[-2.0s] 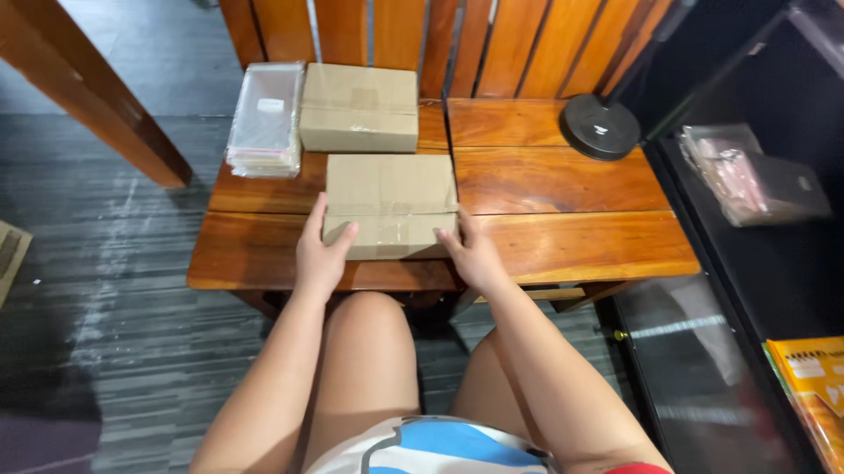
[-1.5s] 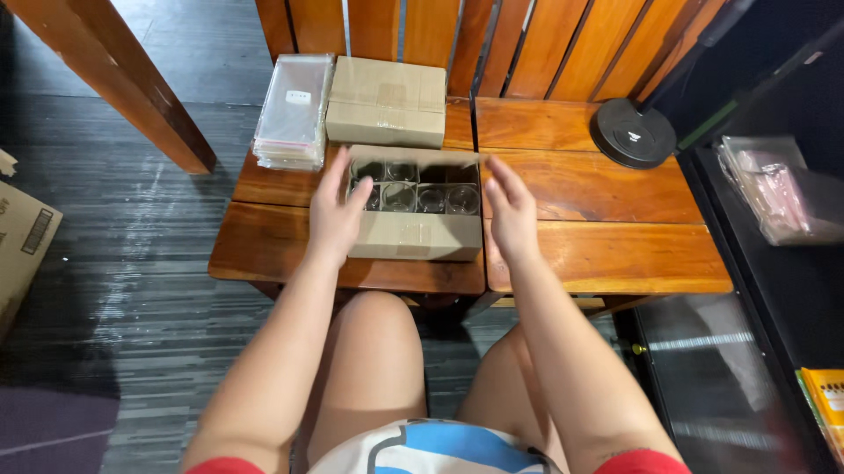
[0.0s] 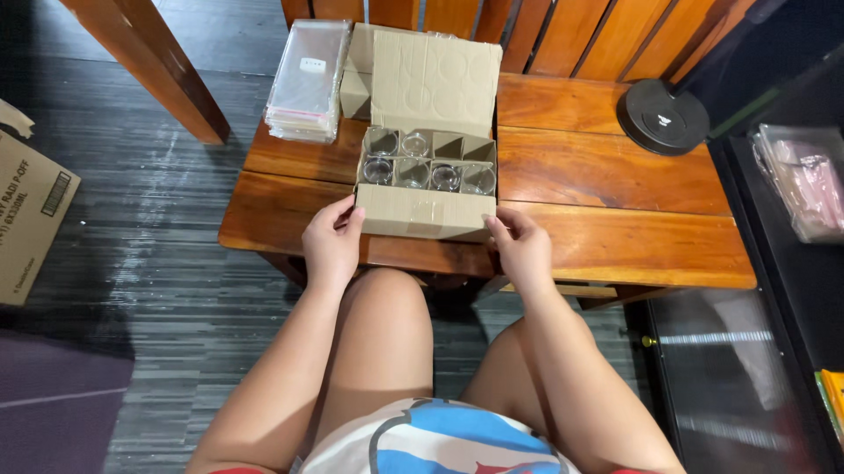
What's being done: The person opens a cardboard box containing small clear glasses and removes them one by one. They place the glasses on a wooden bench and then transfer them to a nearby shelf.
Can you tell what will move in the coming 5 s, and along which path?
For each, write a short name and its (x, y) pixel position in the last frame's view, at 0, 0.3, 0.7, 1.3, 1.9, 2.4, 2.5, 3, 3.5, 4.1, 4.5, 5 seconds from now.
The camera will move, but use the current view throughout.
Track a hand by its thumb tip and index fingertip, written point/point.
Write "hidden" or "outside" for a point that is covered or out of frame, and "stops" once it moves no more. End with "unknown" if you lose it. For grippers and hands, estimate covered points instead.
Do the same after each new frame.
left hand: (360, 211)/(352, 198) (359, 211)/(350, 197) (363, 215)/(351, 199) (361, 215)/(353, 197) (367, 220)/(360, 194) (342, 219)/(348, 207) (337, 213)/(347, 211) (351, 330)/(346, 276) (349, 339)/(341, 274) (437, 190)/(442, 176) (461, 192)/(463, 171) (467, 190)/(466, 164)
right hand: (490, 220)/(494, 211) (492, 219)/(495, 211) (491, 221)/(497, 210) (485, 220)/(486, 207) (480, 218)/(480, 202) (502, 232)/(501, 225) (504, 216)/(493, 213) (478, 322)/(484, 277) (466, 327)/(476, 281) (498, 194)/(508, 172) (489, 201)/(490, 168) (486, 196)/(494, 163)

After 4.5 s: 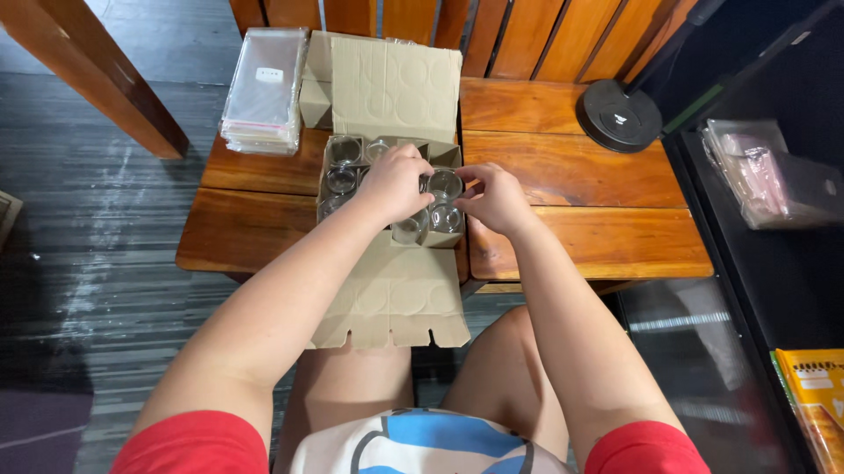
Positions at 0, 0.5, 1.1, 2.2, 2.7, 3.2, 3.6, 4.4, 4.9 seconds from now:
small clear glass: (444, 186) (445, 184) (579, 146) (636, 161) (646, 160) stops
small clear glass: (446, 219) (446, 219) (446, 219) (446, 219) (446, 219) (446, 219) (445, 207) (444, 205) (462, 178)
left hand: (429, 199)/(431, 177) (435, 196)/(433, 170) (574, 154)/(575, 127) (634, 190)/(633, 153) (613, 190)/(605, 154) (456, 184)/(457, 168) (426, 214)/(429, 198) (426, 214)/(427, 198) (461, 181)/(447, 160)
right hand: (458, 206)/(457, 173) (455, 202)/(460, 168) (582, 161)/(608, 134) (639, 167)/(670, 152) (647, 171)/(659, 164) (495, 181)/(500, 169) (451, 223)/(451, 189) (444, 226)/(443, 192) (467, 189)/(479, 161)

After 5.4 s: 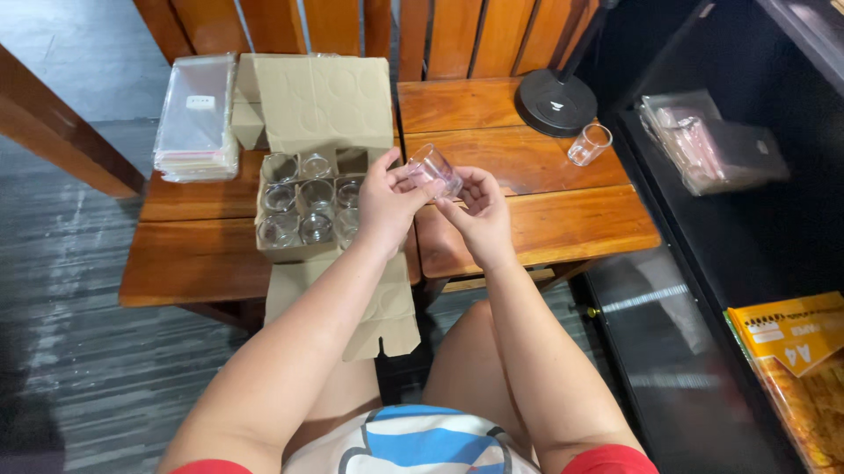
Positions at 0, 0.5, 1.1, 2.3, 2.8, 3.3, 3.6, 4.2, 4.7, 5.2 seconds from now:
small clear glass: (433, 172) (521, 187) (595, 179) (599, 170) stops
small clear glass: (348, 226) (348, 226) (348, 226) (348, 226) (348, 226) (348, 226) (348, 226) (351, 228) (347, 218) (419, 186)
left hand: (443, 184)/(393, 153) (527, 208)/(516, 164) (593, 197)/(578, 169) (599, 192)/(584, 164) (586, 198)/(570, 173) (507, 202)/(504, 185) (357, 236)/(349, 201) (342, 252)/(337, 214) (343, 241)/(336, 203) (418, 208)/(407, 172)
right hand: (438, 201)/(460, 168) (516, 211)/(538, 185) (584, 196)/(603, 178) (589, 185)/(610, 171) (582, 198)/(619, 182) (511, 195)/(522, 183) (398, 226)/(402, 198) (365, 251)/(364, 210) (362, 242)/(360, 200) (414, 210)/(430, 163)

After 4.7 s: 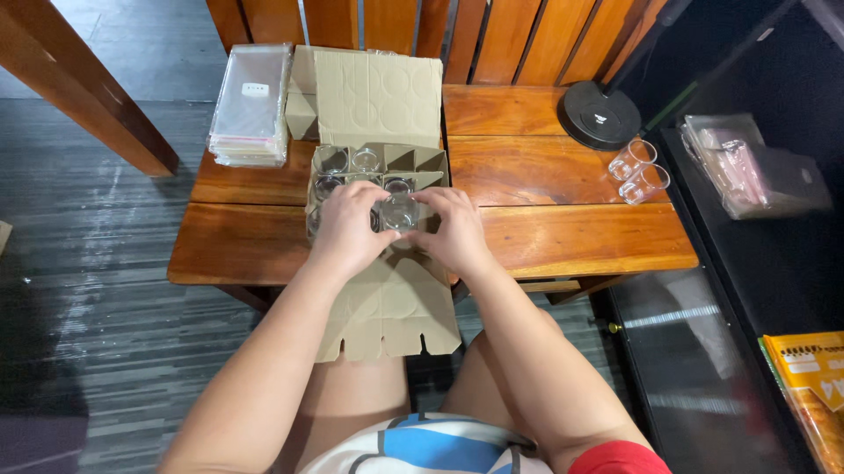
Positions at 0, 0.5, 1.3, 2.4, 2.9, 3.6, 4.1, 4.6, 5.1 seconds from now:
small clear glass: (397, 213) (475, 188) (641, 229) (658, 211) (659, 212) (653, 206) stops
small clear glass: (398, 187) (398, 187) (398, 187) (398, 187) (398, 187) (398, 187) (396, 186) (399, 186) (416, 171)
left hand: (392, 236)/(388, 198) (473, 210)/(464, 173) (639, 243)/(628, 217) (650, 237)/(638, 205) (650, 239)/(639, 204) (486, 193)/(486, 177) (385, 207)/(382, 177) (385, 192)/(385, 177) (392, 168)/(399, 160)
right hand: (409, 238)/(411, 197) (469, 211)/(488, 166) (630, 243)/(666, 220) (642, 222)/(676, 203) (642, 229)/(682, 206) (603, 198)/(615, 184) (404, 210)/(411, 176) (394, 201)/(407, 174) (404, 189)/(424, 160)

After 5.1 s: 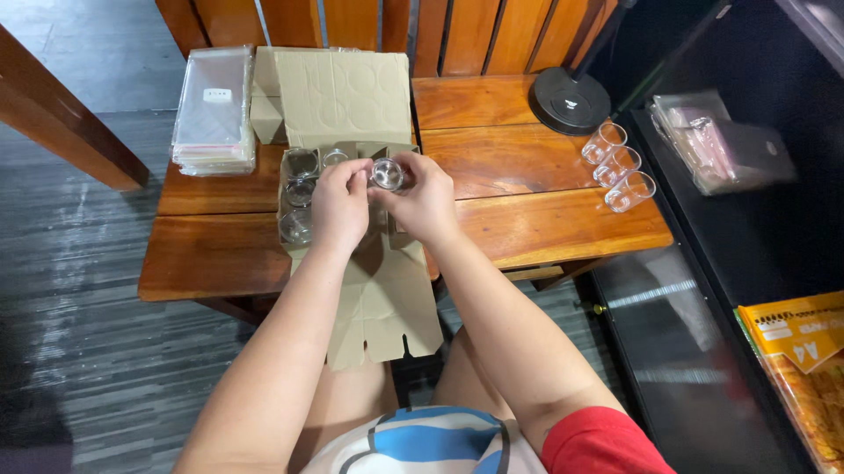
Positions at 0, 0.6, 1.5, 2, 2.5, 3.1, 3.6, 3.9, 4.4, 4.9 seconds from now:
small clear glass: (386, 174) (442, 154) (555, 171) (572, 162) (575, 152) stops
left hand: (362, 172)/(368, 164) (437, 152)/(420, 156) (566, 188)/(545, 150) (570, 183)/(564, 152) (577, 169)/(569, 141) (580, 170)/(571, 139) (580, 168)/(570, 137) (579, 166)/(566, 139) (579, 165)/(565, 140) (570, 167)/(549, 149)
right hand: (375, 194)/(393, 162) (436, 177)/(469, 154) (554, 192)/(580, 178) (563, 187)/(589, 171) (565, 180)/(591, 158) (569, 179)/(596, 158) (567, 175)/(594, 159) (567, 171)/(593, 159) (568, 170)/(592, 160) (570, 179)/(581, 175)

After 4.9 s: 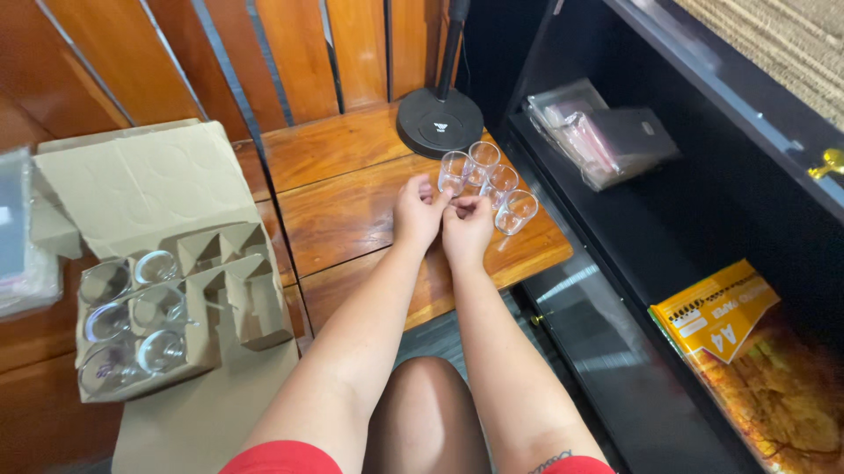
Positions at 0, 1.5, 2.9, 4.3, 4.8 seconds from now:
small clear glass: (161, 352) (166, 350) (157, 334) (372, 223) (441, 217)
left hand: (450, 193)/(426, 177) (152, 373)/(147, 345) (137, 370)/(136, 324) (390, 245)/(368, 208) (450, 241)/(433, 206)
right hand: (452, 206)/(461, 201) (171, 372)/(156, 339) (154, 361)/(150, 309) (362, 262)/(388, 223) (443, 240)/(463, 215)

